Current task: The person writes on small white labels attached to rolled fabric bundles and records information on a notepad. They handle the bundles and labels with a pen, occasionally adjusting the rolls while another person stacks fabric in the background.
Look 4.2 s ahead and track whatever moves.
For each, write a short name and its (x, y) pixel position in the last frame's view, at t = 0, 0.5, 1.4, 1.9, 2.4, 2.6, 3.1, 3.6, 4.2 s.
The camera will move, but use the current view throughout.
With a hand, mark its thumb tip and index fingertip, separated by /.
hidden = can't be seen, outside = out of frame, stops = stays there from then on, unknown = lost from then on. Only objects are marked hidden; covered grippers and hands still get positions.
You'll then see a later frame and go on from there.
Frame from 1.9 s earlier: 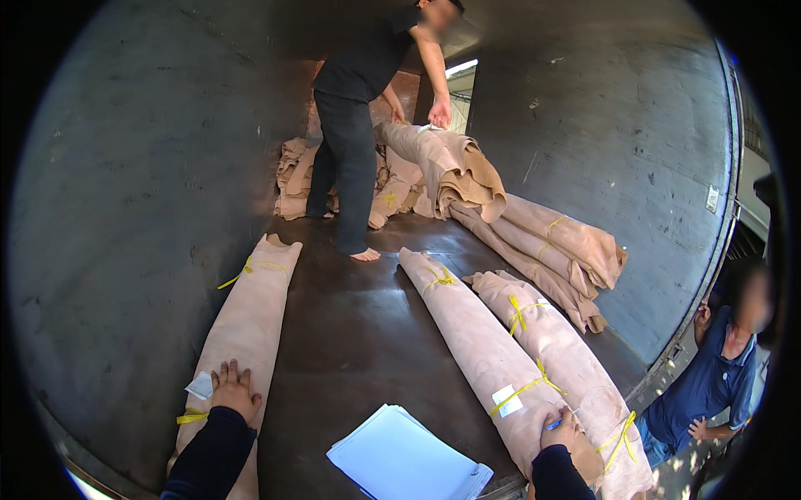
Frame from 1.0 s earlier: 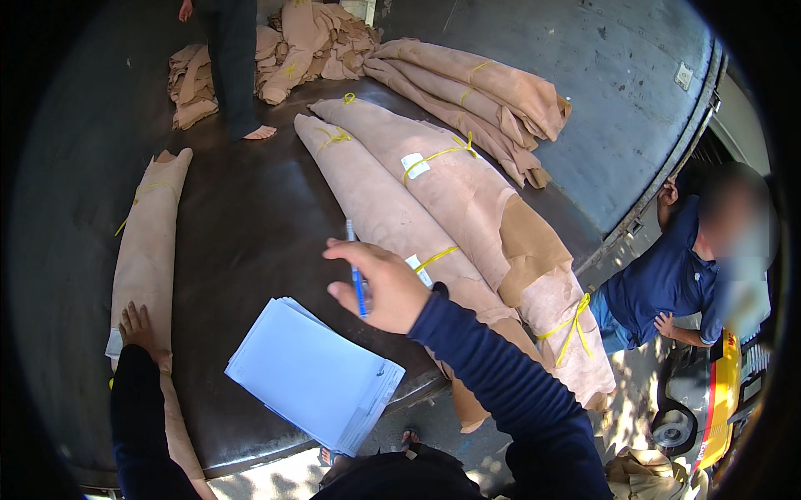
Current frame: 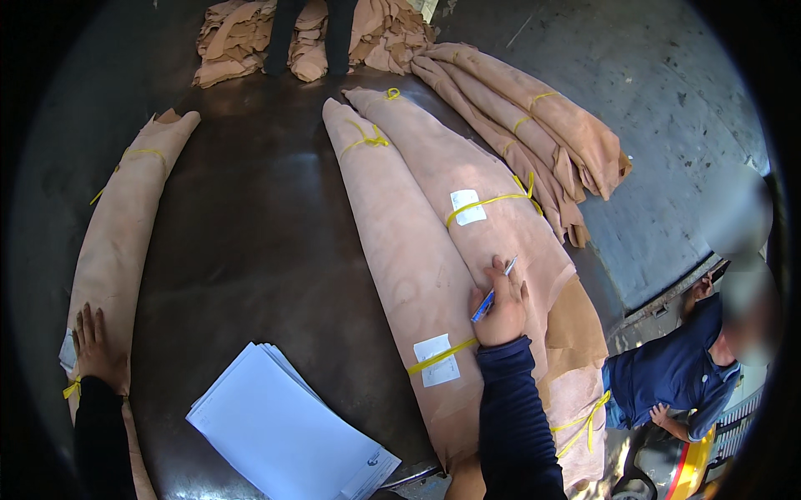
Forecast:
blue pen: (493, 291) (506, 278) (517, 216) (249, 412) (255, 414) (255, 414) (257, 411) (260, 409) (277, 407)
right hand: (480, 293)/(487, 271) (490, 279)/(498, 259) (500, 202)/(498, 189) (226, 417)/(228, 412) (236, 417)/(237, 418) (237, 418)/(237, 418) (238, 416)/(239, 415) (240, 412)/(241, 415) (251, 410)/(250, 406)

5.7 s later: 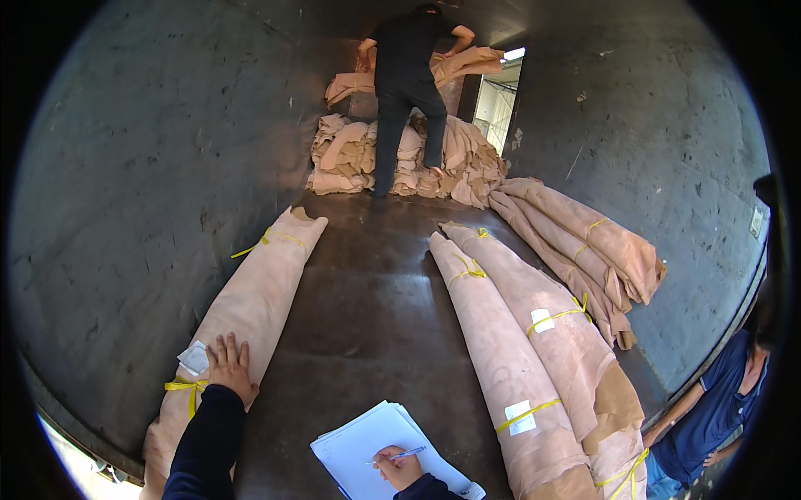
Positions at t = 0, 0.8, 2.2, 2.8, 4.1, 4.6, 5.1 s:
right hand: (370, 458)/(371, 460) (374, 461)/(373, 462) (372, 459)/(371, 461) (369, 458)/(368, 460) (375, 453)/(371, 452) (380, 457)/(376, 454) (386, 451)/(384, 451)

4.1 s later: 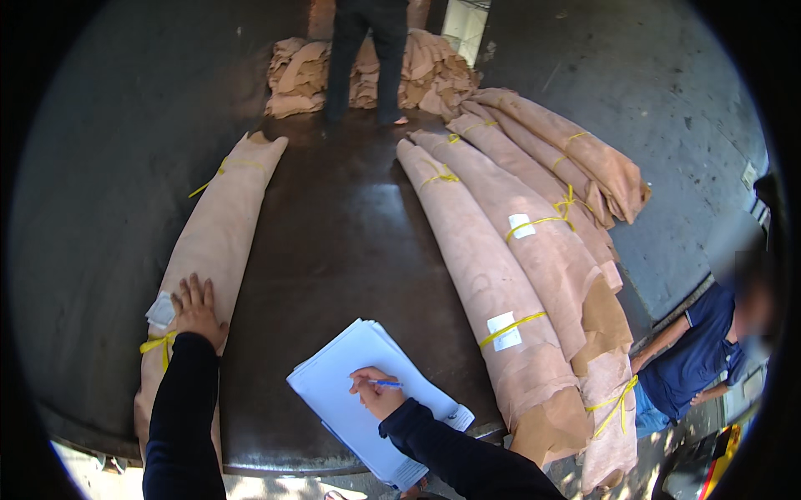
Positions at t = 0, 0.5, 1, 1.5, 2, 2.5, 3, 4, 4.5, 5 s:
blue pen: (378, 382) (382, 382) (387, 378) (375, 390) (391, 403) (421, 399) (419, 394) (603, 280) (579, 286) (580, 284)
left hand: (223, 326)/(204, 279) (225, 325)/(206, 279) (229, 320)/(212, 278) (228, 322)/(209, 279) (229, 320)/(210, 278) (234, 313)/(216, 276) (231, 308)/(219, 277) (337, 292)/(306, 278) (581, 328)/(587, 288) (688, 424)/(716, 397)
right hand: (356, 380)/(351, 378) (361, 383)/(357, 380) (366, 376)/(365, 376) (359, 384)/(354, 379) (380, 403)/(378, 387) (404, 403)/(412, 388) (400, 404)/(416, 382) (590, 283)/(600, 267) (572, 280)/(583, 266) (574, 276)/(585, 263)

